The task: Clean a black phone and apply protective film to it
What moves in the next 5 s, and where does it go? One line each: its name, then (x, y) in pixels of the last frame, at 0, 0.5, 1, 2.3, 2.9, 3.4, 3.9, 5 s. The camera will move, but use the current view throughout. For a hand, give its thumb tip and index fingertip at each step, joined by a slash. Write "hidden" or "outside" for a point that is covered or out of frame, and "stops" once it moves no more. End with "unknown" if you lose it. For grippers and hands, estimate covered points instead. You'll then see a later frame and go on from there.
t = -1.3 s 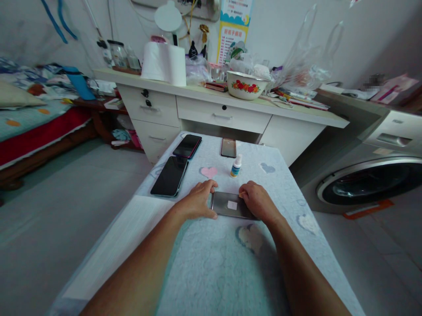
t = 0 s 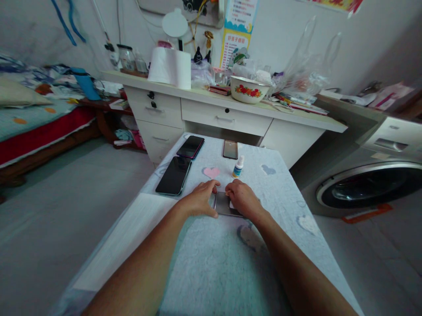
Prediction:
right hand: (228, 192)/(227, 195) (219, 190)/(217, 191) (217, 194)/(215, 197) (218, 188)/(215, 190) (218, 200)/(214, 203) (218, 196)/(216, 200) (217, 203)/(214, 207) (225, 194)/(222, 196)

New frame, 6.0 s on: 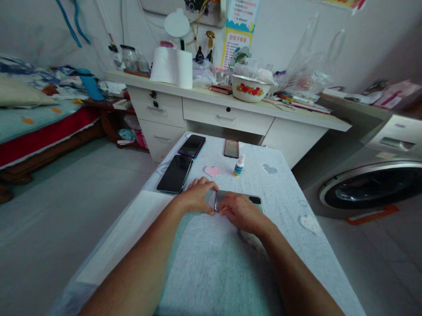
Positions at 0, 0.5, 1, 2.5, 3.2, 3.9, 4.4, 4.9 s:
small white cleaning wipe: (221, 212) (212, 211) (226, 212) (222, 210) (230, 198) (218, 203) (218, 205) (217, 207)
left hand: (212, 215)/(217, 192) (210, 212)/(217, 192) (210, 214)/(217, 192) (210, 208)/(217, 193) (210, 208)/(217, 192) (210, 211)/(217, 193) (210, 210)/(218, 193) (205, 201)/(216, 193)
right hand: (225, 211)/(221, 214) (218, 211)/(213, 213) (233, 211)/(230, 218) (227, 210)/(222, 212) (233, 197)/(229, 197) (223, 204)/(218, 205) (235, 191)/(232, 192) (222, 205)/(217, 205)

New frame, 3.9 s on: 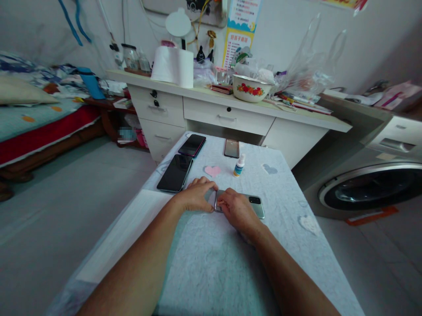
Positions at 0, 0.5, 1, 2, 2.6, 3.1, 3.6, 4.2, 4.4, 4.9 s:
left hand: (210, 210)/(217, 192) (210, 210)/(218, 192) (205, 200)/(216, 192) (202, 197)/(214, 189) (203, 198)/(214, 190) (203, 197)/(214, 190) (206, 201)/(213, 190) (209, 208)/(214, 189) (212, 214)/(215, 188) (212, 214)/(215, 188)
right hand: (223, 203)/(218, 204) (235, 191)/(232, 192) (222, 204)/(217, 205) (218, 189)/(215, 190) (218, 205)/(213, 209) (218, 201)/(214, 204) (217, 189)/(214, 188) (225, 189)/(224, 192) (222, 188)/(220, 191) (220, 189)/(219, 190)

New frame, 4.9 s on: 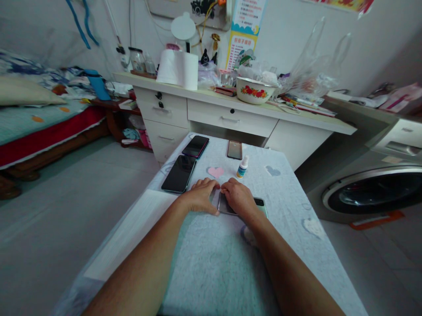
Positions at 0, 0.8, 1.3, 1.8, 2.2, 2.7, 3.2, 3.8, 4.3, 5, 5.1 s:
right hand: (223, 190)/(223, 191) (240, 192)/(239, 195) (243, 192)/(241, 195) (239, 193)/(236, 194) (248, 194)/(245, 196) (252, 194)/(249, 197) (238, 194)/(236, 195) (240, 196)/(237, 197) (249, 196)/(247, 198) (230, 198)/(228, 199) (230, 198)/(228, 200)

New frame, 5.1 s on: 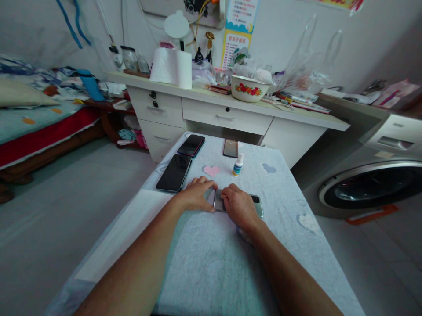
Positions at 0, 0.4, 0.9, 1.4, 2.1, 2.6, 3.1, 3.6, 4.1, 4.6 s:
small white cleaning wipe: (222, 197) hidden hidden hidden hidden hidden (244, 198) (245, 196) (245, 195) (253, 195)
right hand: (224, 196)/(223, 197) (240, 196)/(237, 197) (248, 197)/(245, 199) (236, 193)/(235, 194) (230, 191)/(229, 193) (248, 192)/(245, 195) (248, 196)/(245, 198) (250, 204)/(247, 207) (247, 194)/(244, 196) (256, 194)/(253, 195)

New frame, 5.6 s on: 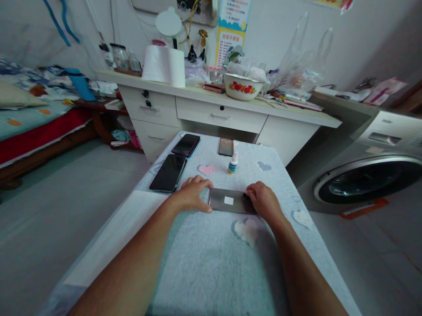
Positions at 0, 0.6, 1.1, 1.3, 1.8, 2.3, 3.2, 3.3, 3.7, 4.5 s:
small white cleaning wipe: (246, 192) (255, 196) (256, 202) (256, 196) (255, 194) (256, 204) (254, 200) (254, 200) (253, 201) (246, 201)
right hand: (250, 191)/(246, 193) (257, 195)/(254, 196) (259, 202)/(257, 204) (259, 196)/(256, 198) (257, 194)/(255, 195) (259, 204)/(257, 206) (258, 201)/(255, 202) (258, 201)/(255, 202) (258, 201)/(254, 203) (249, 200)/(246, 203)

